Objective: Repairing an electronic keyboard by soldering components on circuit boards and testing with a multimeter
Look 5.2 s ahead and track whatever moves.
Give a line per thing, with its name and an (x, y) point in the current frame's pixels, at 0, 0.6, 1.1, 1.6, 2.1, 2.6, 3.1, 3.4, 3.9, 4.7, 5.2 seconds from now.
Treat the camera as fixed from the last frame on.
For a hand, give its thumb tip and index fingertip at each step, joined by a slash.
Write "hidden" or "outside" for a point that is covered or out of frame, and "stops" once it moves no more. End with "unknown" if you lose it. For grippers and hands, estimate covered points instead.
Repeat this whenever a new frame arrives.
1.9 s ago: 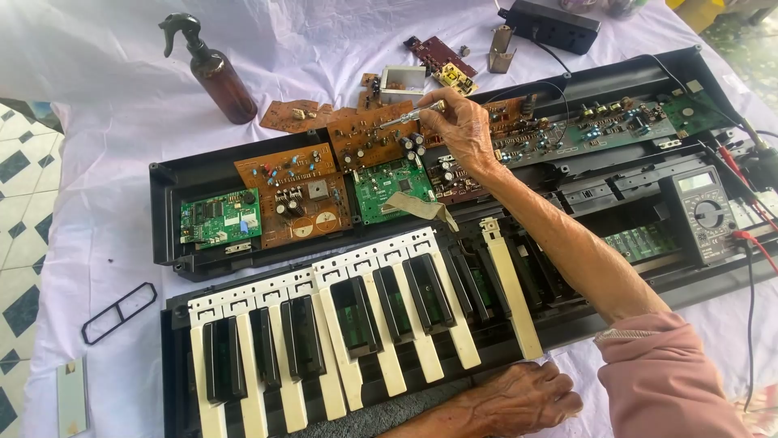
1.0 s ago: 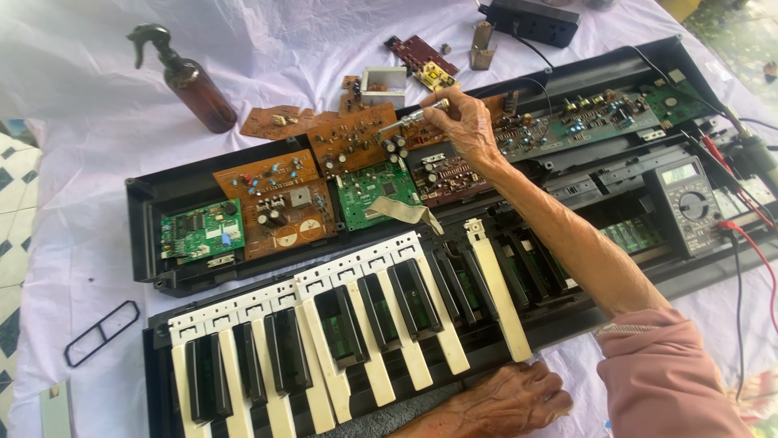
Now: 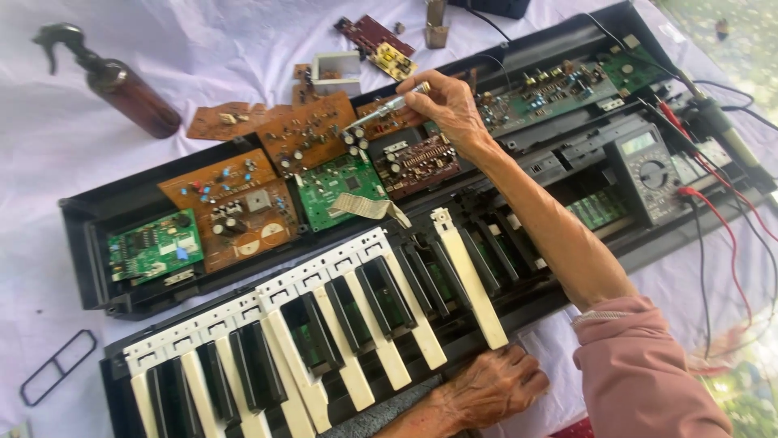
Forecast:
clear tester screwdriver: (388, 108) (368, 115) (363, 117) (378, 113) (372, 128) (365, 121) (300, 159) (300, 165) (299, 137) (288, 122) (309, 115)
left hand: (543, 379)/(534, 377) (547, 394)/(536, 380) (550, 403)/(540, 378) (549, 399)/(540, 378) (534, 377)/(536, 379) (544, 390)/(540, 379) (545, 417)/(547, 376) (547, 427)/(548, 378) (545, 424)/(547, 379) (547, 409)/(542, 381) (547, 425)/(547, 379)
right hand: (406, 96)/(400, 91) (375, 115)/(374, 103) (368, 117)/(366, 106) (385, 96)/(386, 93) (364, 129)/(367, 124) (369, 101)/(371, 101) (299, 165)/(294, 158) (300, 173)/(292, 164) (306, 130)/(305, 121) (292, 116)/(290, 108) (317, 103)/(318, 98)

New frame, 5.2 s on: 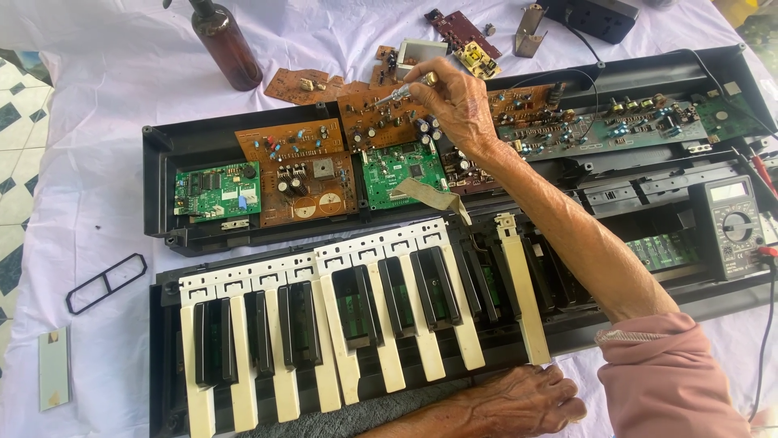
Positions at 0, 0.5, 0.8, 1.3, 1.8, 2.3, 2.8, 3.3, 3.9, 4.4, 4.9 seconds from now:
clear tester screwdriver: (401, 92) (416, 84) (403, 96) (428, 88) (431, 90) (431, 89) (435, 89) (428, 92) (420, 98) (418, 97) (411, 102)
left hand: outside/(579, 409) outside/(578, 408) outside/(578, 409) outside/(576, 409) (561, 406)/(569, 407) (564, 402)/(573, 406) (575, 437)/(578, 408) (573, 427)/(576, 407) (575, 431)/(577, 406) (570, 425)/(577, 404) (573, 422)/(575, 406)
right hand: (412, 82)/(414, 78) (425, 73)/(426, 69) (408, 98)/(410, 87) (440, 75)/(440, 71) (443, 76)/(445, 71) (442, 78)/(444, 75) (448, 77)/(449, 76) (438, 83)/(441, 82) (427, 93)/(429, 88) (429, 94)/(430, 88) (419, 102)/(418, 91)

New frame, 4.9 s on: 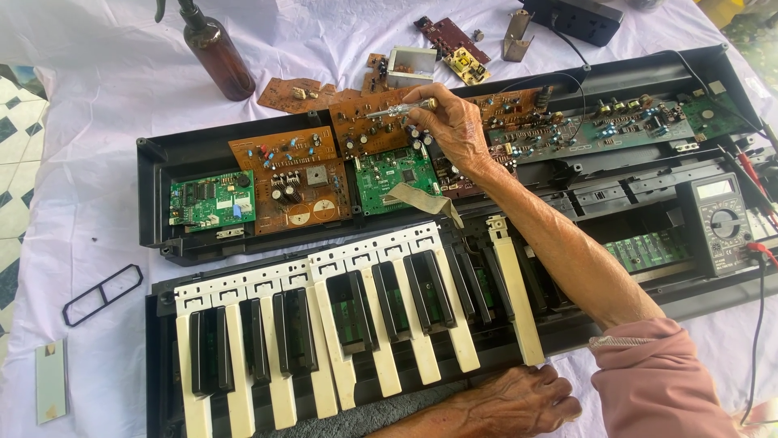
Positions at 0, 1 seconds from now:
left hand: (570, 423)/(571, 406) outside/(573, 405)

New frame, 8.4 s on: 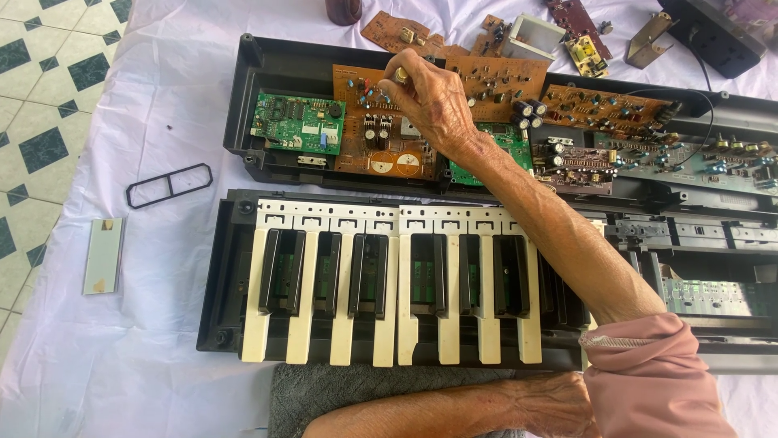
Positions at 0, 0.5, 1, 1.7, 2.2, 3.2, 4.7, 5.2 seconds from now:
clear tester screwdriver: (391, 83) (396, 81) (425, 68) (434, 72) (431, 69) (424, 84) (485, 69) (472, 85)
right hand: (382, 80)/(394, 78) (386, 75)/(399, 73) (427, 45)/(437, 48) (437, 52)/(447, 56) (435, 49)/(444, 54) (413, 74)/(428, 74) (480, 57)/(488, 60) (466, 73)/(477, 73)

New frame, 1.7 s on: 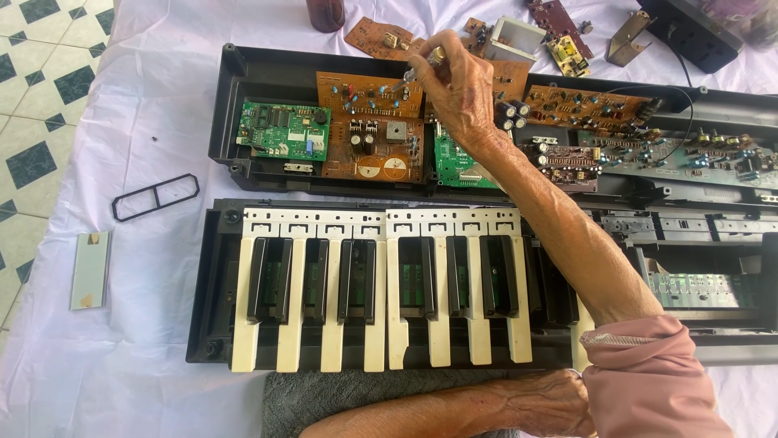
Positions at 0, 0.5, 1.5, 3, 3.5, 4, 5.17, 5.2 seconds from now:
clear tester screwdriver: (415, 72) (412, 70) (405, 84) (464, 68) (452, 84) (462, 71) (496, 58) (497, 58)
left hand: (594, 415)/(562, 419) (588, 408)/(565, 423) (577, 401)/(569, 422) (580, 418)/(562, 419) (585, 419)/(566, 417) (588, 421)/(565, 414) (588, 413)/(578, 416) (588, 413)/(576, 416)
right hand: (416, 52)/(426, 56) (414, 50)/(423, 54) (393, 75)/(408, 74) (458, 56)/(466, 58) (446, 72)/(457, 72) (461, 55)/(471, 59) (505, 38)/(513, 42) (505, 39)/(512, 42)

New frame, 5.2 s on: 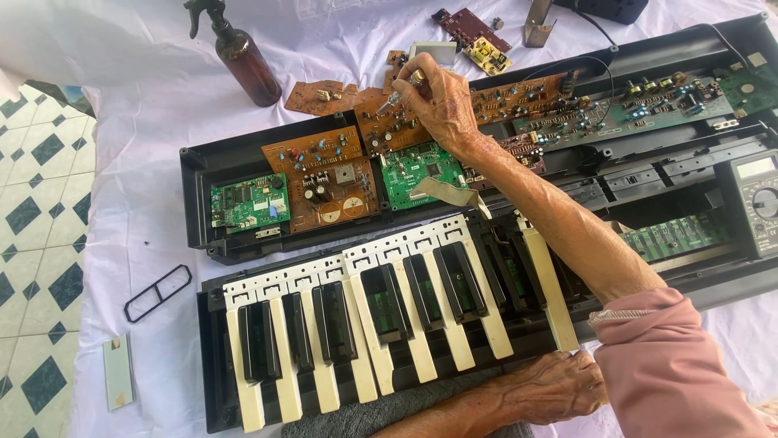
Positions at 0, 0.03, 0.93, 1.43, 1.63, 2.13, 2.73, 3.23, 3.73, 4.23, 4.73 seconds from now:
clear tester screwdriver: (396, 96) (397, 96) (401, 103) (400, 107) (400, 106) (401, 108) (402, 113) (395, 125) (407, 114) (434, 102) (433, 101)
left hand: (599, 390)/(589, 395) (599, 390)/(588, 395) (594, 391)/(596, 393) (597, 385)/(596, 390) (598, 386)/(595, 390) (598, 386)/(597, 390) (597, 383)/(601, 387) (598, 384)/(605, 386) stops
right hand: (397, 78)/(405, 79) (396, 79)/(404, 79) (397, 90)/(405, 90) (396, 94)/(404, 94) (396, 94)/(404, 94) (397, 94)/(405, 95) (403, 95)/(408, 97) (392, 111)/(398, 110) (416, 93)/(421, 93) (441, 87)/(446, 88) (442, 89)/(449, 89)

